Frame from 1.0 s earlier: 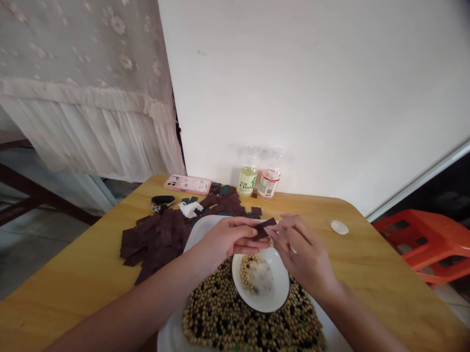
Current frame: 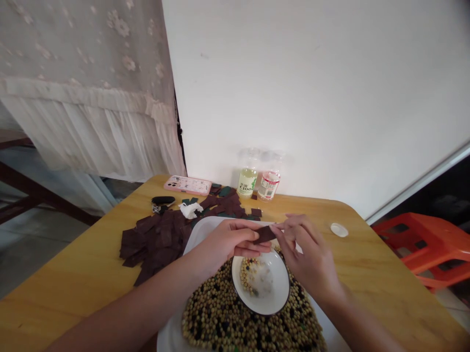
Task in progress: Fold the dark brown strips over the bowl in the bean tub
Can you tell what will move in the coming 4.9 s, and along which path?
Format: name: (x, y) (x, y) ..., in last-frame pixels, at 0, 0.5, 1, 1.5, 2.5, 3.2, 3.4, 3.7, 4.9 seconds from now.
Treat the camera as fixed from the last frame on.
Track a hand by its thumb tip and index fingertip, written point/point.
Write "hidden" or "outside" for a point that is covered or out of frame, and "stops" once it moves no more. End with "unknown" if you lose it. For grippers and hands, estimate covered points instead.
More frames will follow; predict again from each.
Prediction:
left hand: (258, 232)/(265, 227) (258, 233)/(265, 228) (258, 232)/(263, 226) (259, 233)/(265, 226) (261, 235)/(268, 229) (264, 242)/(270, 236) (265, 241)/(263, 235) (265, 241)/(265, 235) (262, 235)/(262, 227)
right hand: (279, 233)/(284, 248) (278, 232)/(283, 247) (280, 232)/(287, 249) (279, 230)/(286, 248) (279, 230)/(288, 248) (281, 231)/(290, 249) (281, 230)/(292, 248) (287, 223)/(304, 234) (277, 233)/(279, 243)

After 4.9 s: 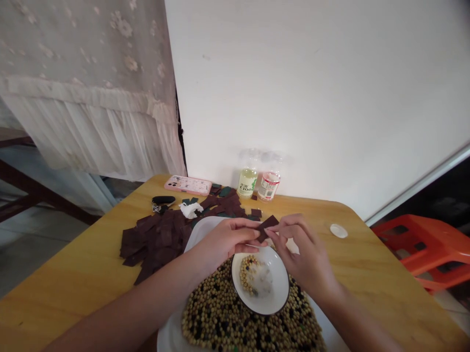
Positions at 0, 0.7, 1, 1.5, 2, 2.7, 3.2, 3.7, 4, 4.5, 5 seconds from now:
dark brown strip: (267, 228) (266, 230) (266, 232) (268, 238) (267, 241) (268, 239) (266, 237) (266, 236) (266, 234) (268, 229) (266, 228)
left hand: (262, 235)/(262, 228) (258, 233)/(264, 226) (259, 235)/(265, 228) (261, 240)/(268, 234) (264, 242)/(272, 238) (264, 241)/(269, 235) (262, 239)/(267, 234) (262, 238)/(267, 231) (262, 236)/(265, 229) (261, 232)/(263, 226) (261, 231)/(263, 225)

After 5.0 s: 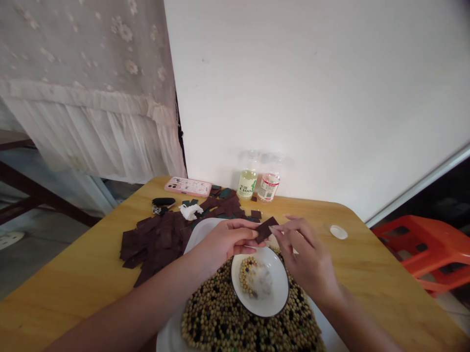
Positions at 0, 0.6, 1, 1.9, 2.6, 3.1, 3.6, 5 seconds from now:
dark brown strip: (265, 230) (265, 230) (265, 231) (266, 230) (267, 228) (266, 227) (267, 226) (265, 245)
left hand: (259, 233)/(262, 227) (260, 233)/(261, 227) (259, 234)/(261, 227) (259, 232)/(261, 226) (259, 234)/(260, 226) (260, 233)/(259, 227) (260, 233)/(259, 227) (265, 244)/(269, 239)
right hand: (277, 237)/(274, 246) (277, 236)/(273, 244) (278, 236)/(274, 245) (278, 236)/(273, 243) (275, 240)/(272, 251) (274, 240)/(271, 251) (274, 241)/(270, 251) (273, 240)/(278, 259)

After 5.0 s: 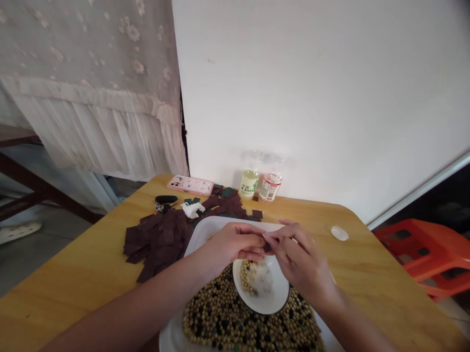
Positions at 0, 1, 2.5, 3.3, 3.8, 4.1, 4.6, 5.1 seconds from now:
dark brown strip: (267, 242) (260, 230) stops
left hand: (267, 242)/(271, 237) (259, 224)/(251, 225) (264, 231)/(264, 231) stops
right hand: (275, 238)/(280, 257) (278, 236)/(279, 249) (277, 237)/(273, 248) (278, 240)/(276, 254) (277, 237)/(278, 252) stops

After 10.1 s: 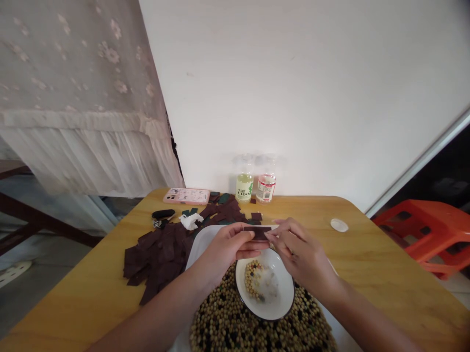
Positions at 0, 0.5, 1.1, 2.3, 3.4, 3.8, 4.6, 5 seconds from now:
right hand: (278, 240)/(285, 259) (279, 236)/(288, 256) (277, 241)/(286, 260) (278, 241)/(288, 261) (274, 234)/(283, 245) (274, 234)/(273, 237) (275, 234)/(280, 244) (277, 238)/(278, 251)

